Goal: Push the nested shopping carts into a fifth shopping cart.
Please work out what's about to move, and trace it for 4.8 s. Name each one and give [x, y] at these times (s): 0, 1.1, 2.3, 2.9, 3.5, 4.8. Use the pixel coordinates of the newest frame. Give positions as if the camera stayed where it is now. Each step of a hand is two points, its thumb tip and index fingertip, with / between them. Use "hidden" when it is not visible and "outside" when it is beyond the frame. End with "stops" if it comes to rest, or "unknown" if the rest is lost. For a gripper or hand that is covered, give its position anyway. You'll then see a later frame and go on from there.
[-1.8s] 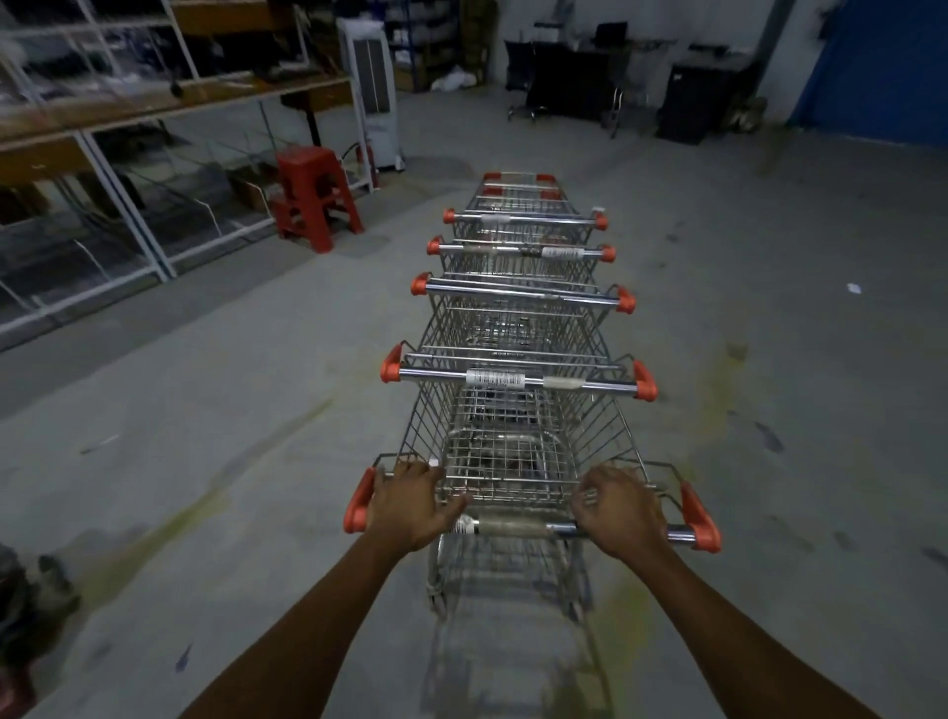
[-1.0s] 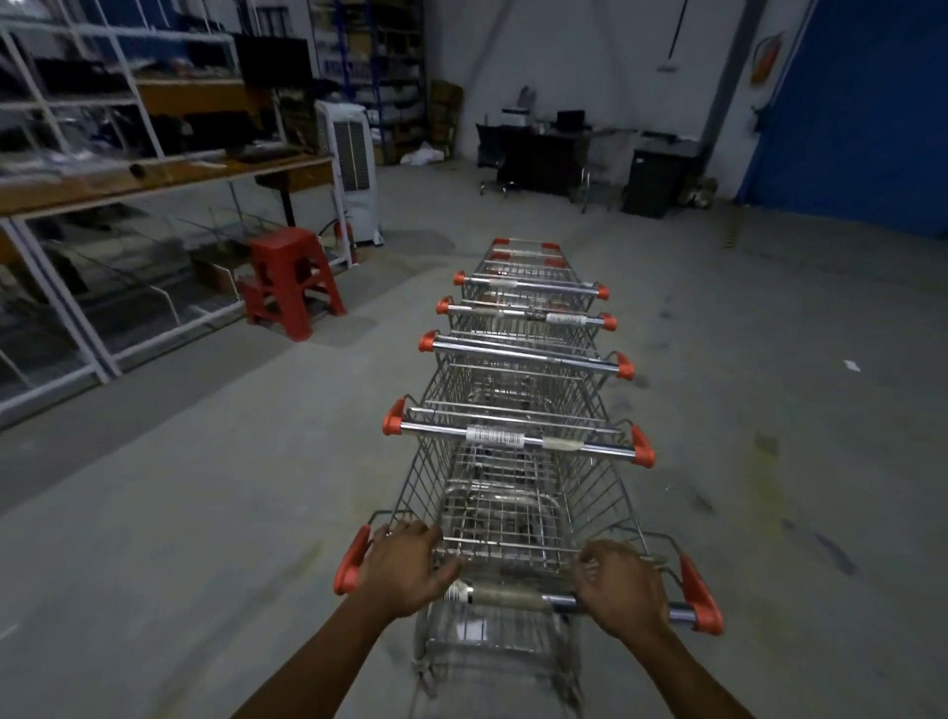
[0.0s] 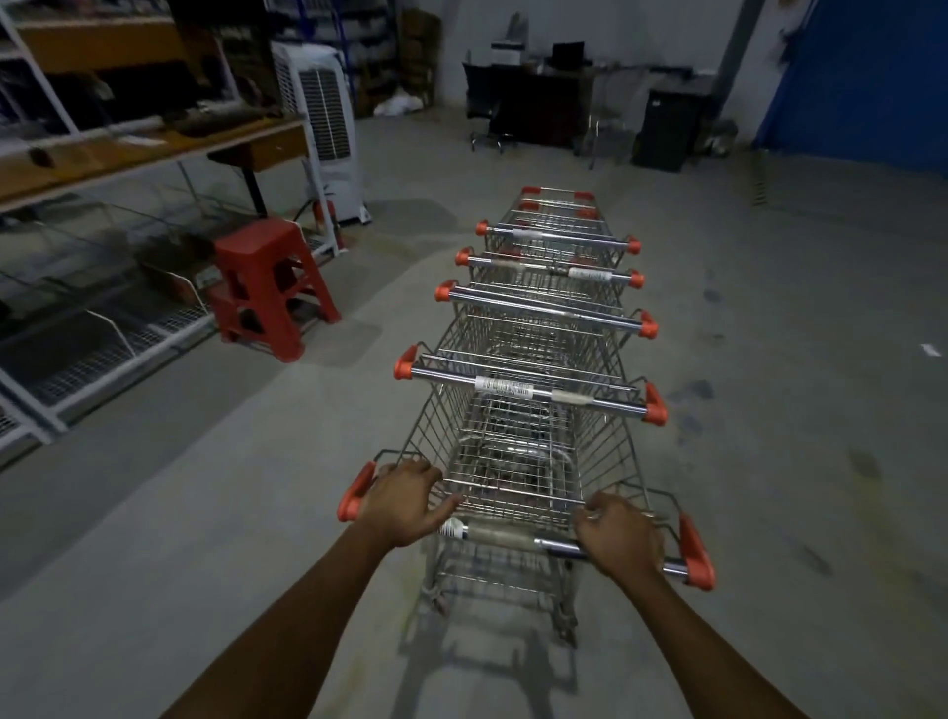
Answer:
row of nested shopping carts: [533, 356] [424, 205] [435, 134] [467, 118] [491, 103] [540, 82]
left hand: [461, 494]/[440, 483] [368, 260]/[363, 271] [391, 166]/[389, 178] [424, 146]/[420, 153] [452, 126]/[448, 132] [513, 99]/[509, 103]
right hand: [578, 506]/[585, 507] [425, 280]/[432, 297] [424, 178]/[421, 183] [451, 155]/[448, 161] [471, 139]/[472, 147] [516, 103]/[512, 108]

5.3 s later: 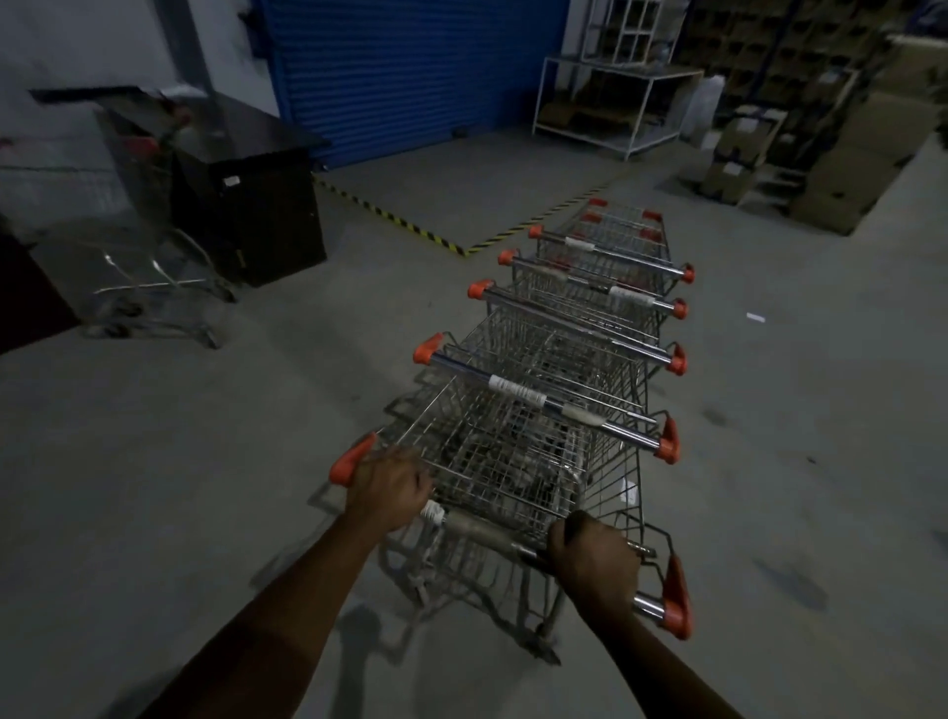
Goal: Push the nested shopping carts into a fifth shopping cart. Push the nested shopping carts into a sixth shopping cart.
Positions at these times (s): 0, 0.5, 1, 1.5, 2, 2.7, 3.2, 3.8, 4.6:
row of nested shopping carts: [560, 371] [509, 319] [493, 296] [435, 282] hidden hidden hidden hidden hidden
single wire shopping cart: [118, 225] [118, 225] [118, 225] [118, 225] [118, 225] [91, 102] [111, 110] [127, 123] [116, 131]
left hand: [421, 468]/[412, 474] [350, 358]/[338, 374] [324, 319]/[333, 310] [158, 263]/[173, 260] [110, 194]/[121, 207] [146, 100]/[140, 97] [158, 107]/[147, 115] [176, 138]/[146, 153] [175, 146]/[146, 160]
right hand: [555, 515]/[564, 546] [429, 389]/[440, 417] [392, 331]/[397, 354] [252, 270]/[289, 269] [231, 249]/[242, 231] [164, 106]/[164, 85] [180, 102]/[178, 88] [175, 129]/[176, 137] [156, 132]/[154, 148]

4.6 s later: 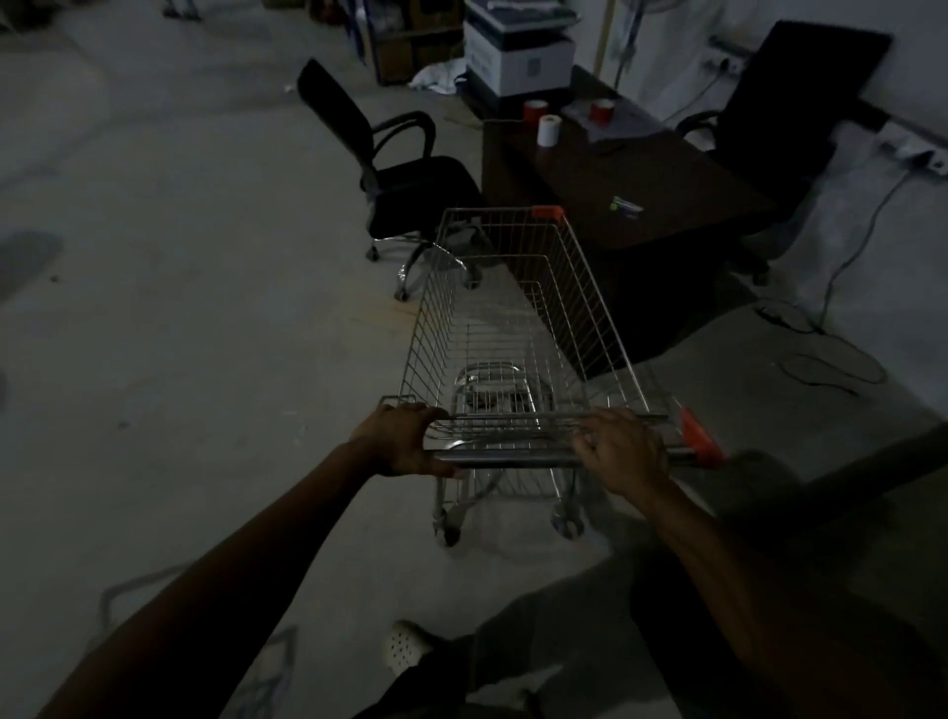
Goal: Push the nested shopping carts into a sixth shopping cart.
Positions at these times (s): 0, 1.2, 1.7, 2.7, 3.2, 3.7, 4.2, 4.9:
single wire shopping cart: [511, 356] [307, 292] [222, 289] [43, 306] outside outside outside outside
left hand: [464, 473]/[449, 414] [293, 300]/[259, 291] [249, 256]/[207, 270] [109, 194]/[70, 233] [48, 192]/[15, 243] outside outside outside
right hand: [576, 432]/[583, 431] [358, 251]/[363, 252] [286, 209]/[284, 210] [105, 170]/[105, 179] [16, 188]/[1, 197] outside outside outside

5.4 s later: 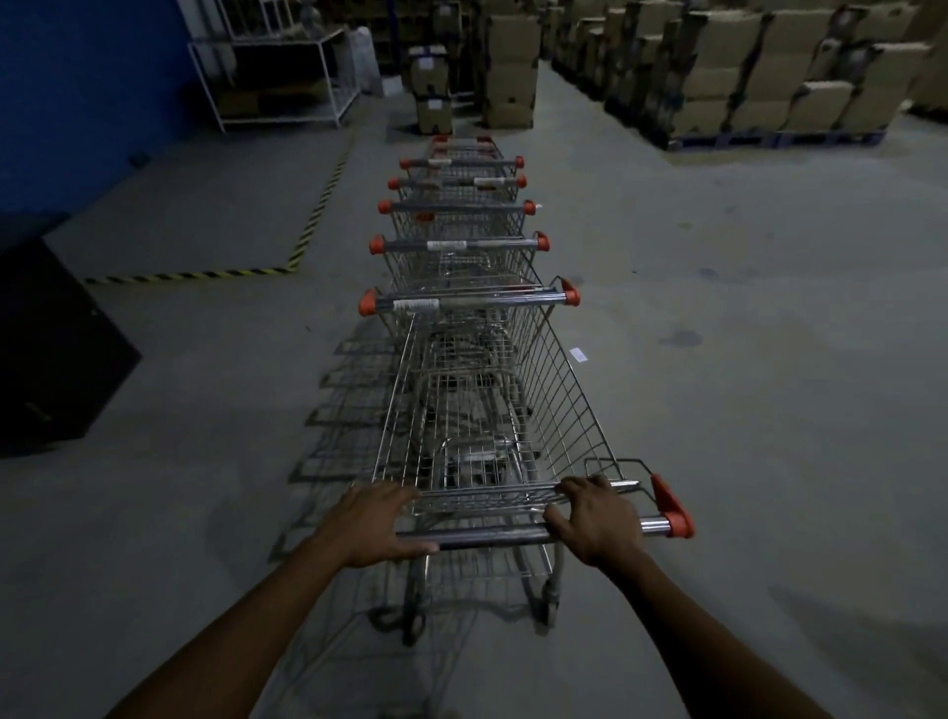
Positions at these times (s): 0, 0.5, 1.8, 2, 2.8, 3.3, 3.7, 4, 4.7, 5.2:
row of nested shopping carts: [462, 259] [462, 259] [453, 246] [449, 242] [425, 211] [409, 194] [397, 181] [392, 173] [371, 151] [367, 138]
single wire shopping cart: [481, 422] [482, 365] [490, 303] [478, 290] [435, 232] [417, 200] [393, 183] [369, 171] [332, 142] [330, 127]
left hand: [437, 550]/[422, 487] [439, 458]/[421, 419] [442, 327]/[420, 325] [435, 315]/[415, 317] [386, 248]/[380, 262] [369, 208]/[363, 217] [345, 192]/[342, 204] [321, 177]/[319, 189] [293, 144]/[288, 151] [300, 132]/[297, 144]
right hand: [546, 503]/[559, 489] [532, 421]/[546, 399] [514, 319]/[524, 299] [505, 305]/[515, 285] [466, 244]/[477, 256] [442, 211]/[451, 222] [415, 192]/[425, 203] [387, 181]/[398, 191] [348, 154]/[358, 162] [349, 132]/[359, 142]

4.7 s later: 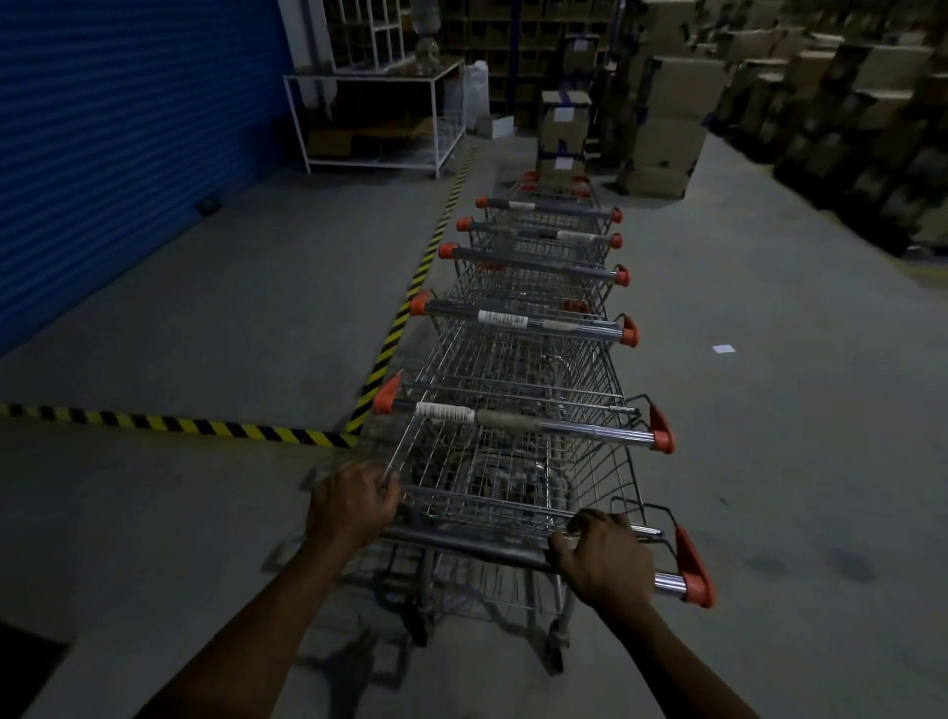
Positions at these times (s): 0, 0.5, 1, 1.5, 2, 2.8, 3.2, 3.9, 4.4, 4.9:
row of nested shopping carts: [527, 323] [509, 270] [498, 236] [485, 213] [471, 191] [484, 169] [485, 160] [479, 144] [475, 139] [475, 137]
single wire shopping cart: [504, 471] [482, 356] [463, 289] [432, 239] [427, 208] [447, 186] [452, 173] [447, 149] [435, 143] [442, 147]
left hand: [393, 475]/[376, 500] [412, 367]/[399, 394] [411, 291]/[403, 313] [376, 238]/[364, 248] [381, 206]/[371, 218] [424, 184]/[415, 198] [431, 175]/[419, 186] [408, 149]/[398, 155] [406, 141]/[397, 151] [422, 142]/[414, 153]
right hand: [554, 529]/[570, 537] [534, 391]/[548, 399] [511, 317]/[522, 322] [452, 258]/[459, 270] [445, 228]/[452, 236] [484, 203]/[489, 206] [485, 186]/[490, 190] [455, 154]/[460, 171] [446, 155]/[452, 163] [472, 161]/[477, 163]

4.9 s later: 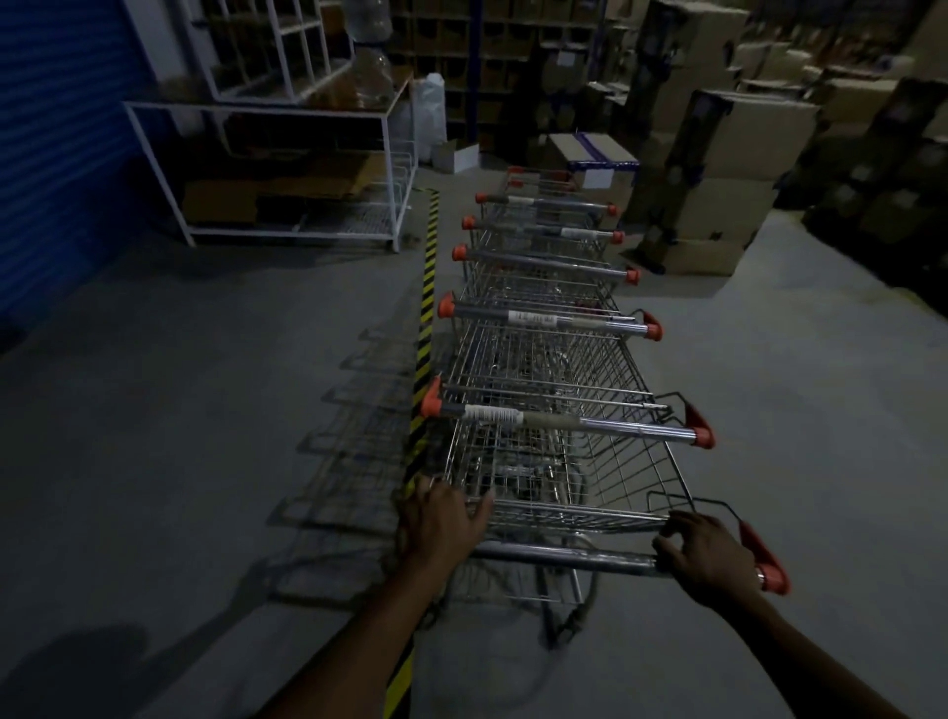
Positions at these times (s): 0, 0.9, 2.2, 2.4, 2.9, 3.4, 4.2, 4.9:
row of nested shopping carts: [548, 322] [564, 327] [566, 386] stops
single wire shopping cart: [541, 477] [619, 506] outside outside outside hidden hidden outside
left hand: [487, 491]/[455, 503] [535, 575]/[517, 609] outside outside unknown
right hand: [655, 541]/[668, 545] [730, 567]/[739, 579] outside outside outside unknown

